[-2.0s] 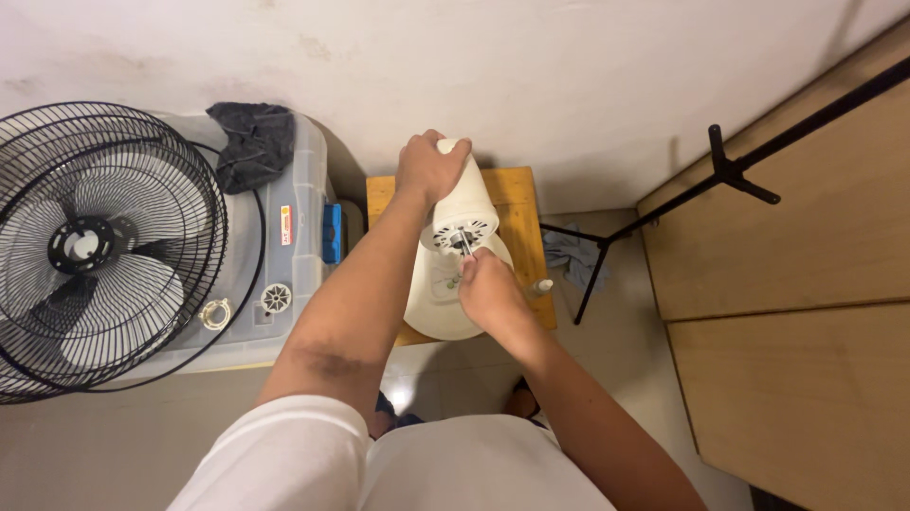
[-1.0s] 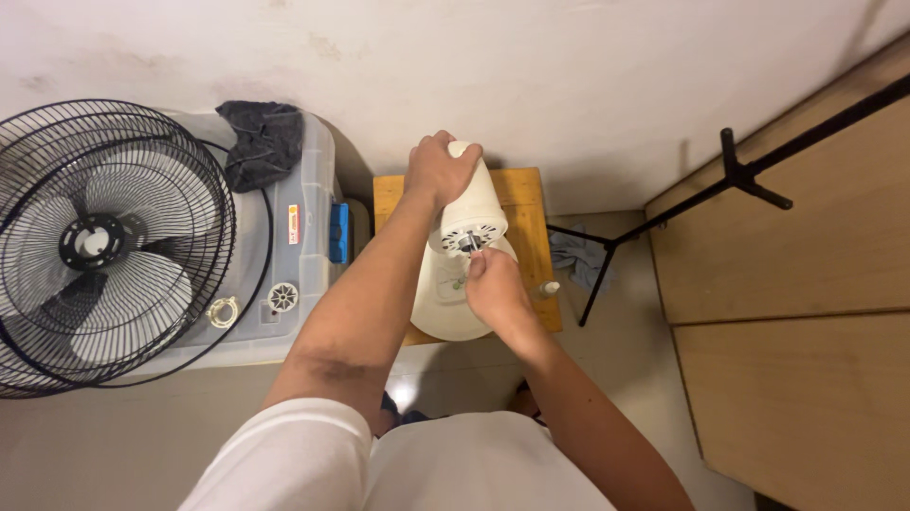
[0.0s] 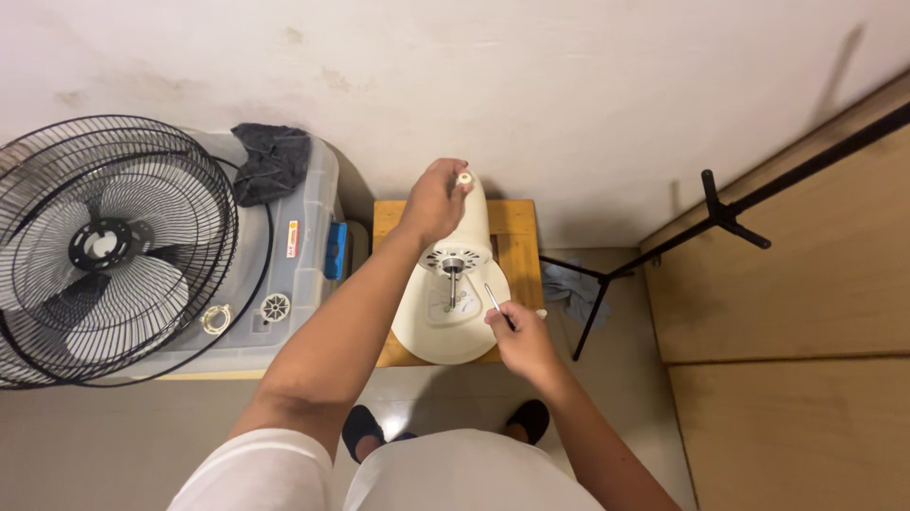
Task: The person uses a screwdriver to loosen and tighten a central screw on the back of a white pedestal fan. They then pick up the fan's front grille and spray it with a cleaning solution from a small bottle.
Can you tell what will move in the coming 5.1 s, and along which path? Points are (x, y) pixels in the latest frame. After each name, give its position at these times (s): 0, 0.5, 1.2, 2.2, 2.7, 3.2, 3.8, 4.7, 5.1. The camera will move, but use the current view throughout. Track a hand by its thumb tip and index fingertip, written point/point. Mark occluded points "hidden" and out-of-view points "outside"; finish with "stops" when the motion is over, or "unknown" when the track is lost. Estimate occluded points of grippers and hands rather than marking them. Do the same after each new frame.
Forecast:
small screwdriver: (499, 308) (491, 308) (413, 339) (316, 236) (289, 219) hidden hidden hidden hidden
black wire fan grille with center ring: (101, 246) (101, 246) (101, 246) (101, 246) (112, 237) (112, 242) (197, 220) (312, 254) (300, 287)
small clear spray bottle: (539, 315) (539, 315) (539, 315) hidden hidden hidden hidden (539, 313) (580, 310)
left hand: (465, 183)/(462, 169) (450, 201)/(430, 179) (340, 340)/(346, 339) (140, 350)/(174, 353) (156, 335)/(187, 333) (132, 335)/(177, 331) (136, 375)/(126, 334) (328, 433)/(298, 377) (319, 503)/(274, 435)
right hand: (491, 313)/(488, 320) (480, 320)/(481, 331) (405, 338)/(390, 331) (294, 246)/(303, 246) (271, 226)/(290, 224) (216, 227)/(228, 233) (353, 260)/(350, 247) (529, 329)/(535, 302) (568, 298)/(570, 291)

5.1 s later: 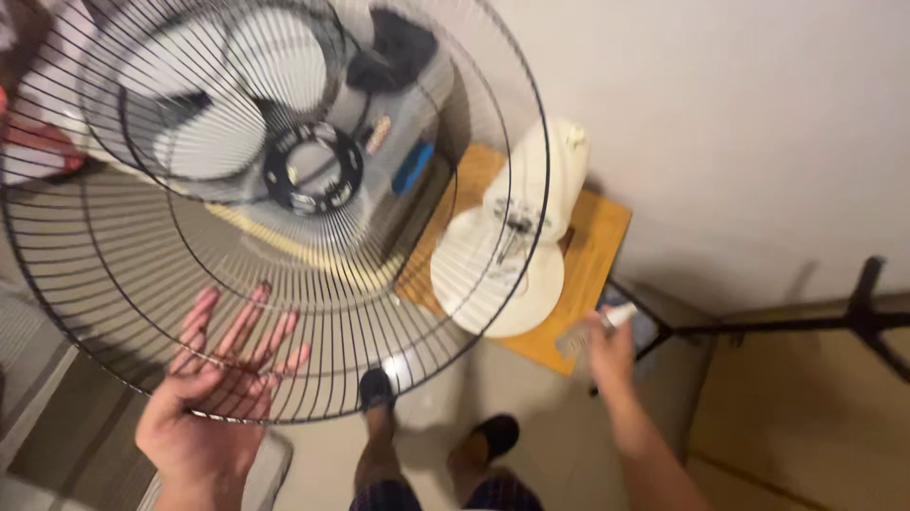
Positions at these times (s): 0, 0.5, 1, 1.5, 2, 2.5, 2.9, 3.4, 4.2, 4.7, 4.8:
black wire fan grille with center ring: (311, 169) (356, 228) (427, 299) (458, 309) (471, 300) (497, 306) (532, 323) (544, 330) (564, 347) (569, 328) (574, 321)
small clear spray bottle: (597, 328) (587, 446) (462, 489) outside outside outside outside outside outside outside outside
left hand: (217, 370)/(216, 291) (120, 438)/(147, 320) (166, 458)/(210, 349) (197, 467)/(239, 353) (207, 459)/(253, 340) (231, 453)/(280, 335) (280, 446)/(322, 335) (296, 438)/(340, 335) (312, 441)/(360, 338) (320, 430)/(365, 323) (317, 428)/(367, 321)
right hand: (591, 313)/(598, 308) (678, 372)/(575, 426) (526, 411)/(443, 462) (494, 431)/(439, 475) (575, 498)/outside outside outside outside/(660, 508) outside outside outside

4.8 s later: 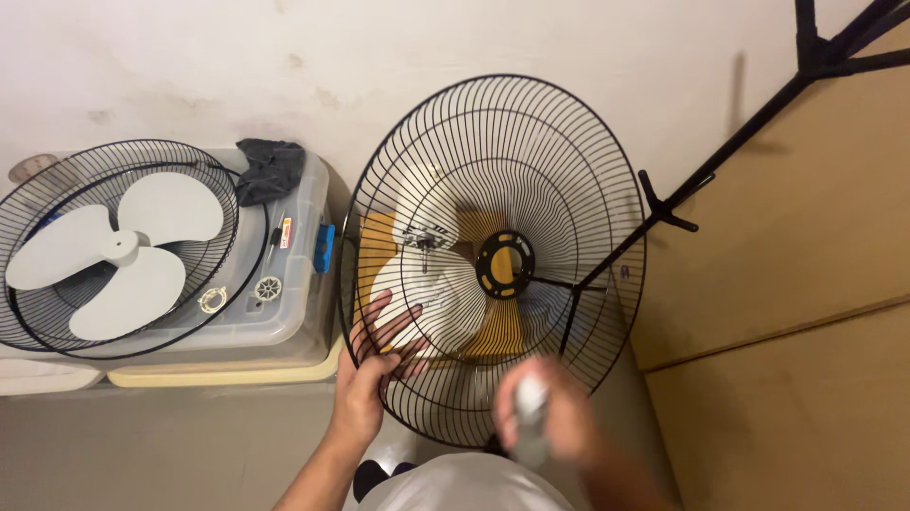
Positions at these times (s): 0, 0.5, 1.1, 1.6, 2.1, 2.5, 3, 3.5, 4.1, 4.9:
black wire fan grille with center ring: (503, 264) (502, 246) (494, 227) (488, 229) (456, 246) (354, 259) (234, 271) (209, 280) (145, 314) (109, 319)
small clear spray bottle: (530, 422) (565, 425) (630, 390) (598, 423) (626, 329) (609, 293) (525, 287) (503, 294) (480, 282) hidden
left hand: (386, 361)/(387, 299) (383, 346)/(384, 284) (375, 336)/(374, 271) (374, 339)/(371, 276) (339, 363)/(336, 298) (243, 405)/(243, 345) (169, 394)/(156, 356) (153, 383)/(143, 357) (79, 469)/(74, 441) (55, 466)/(45, 434)
right hand: (539, 348)/(508, 400) (577, 358)/(544, 406) (639, 358)/(607, 394) (601, 376)/(581, 429) (676, 273)/(629, 302) (623, 246)/(615, 264) (520, 274)/(523, 280) (499, 290)/(507, 288) (457, 306)/(463, 304) (298, 177)/(298, 170)

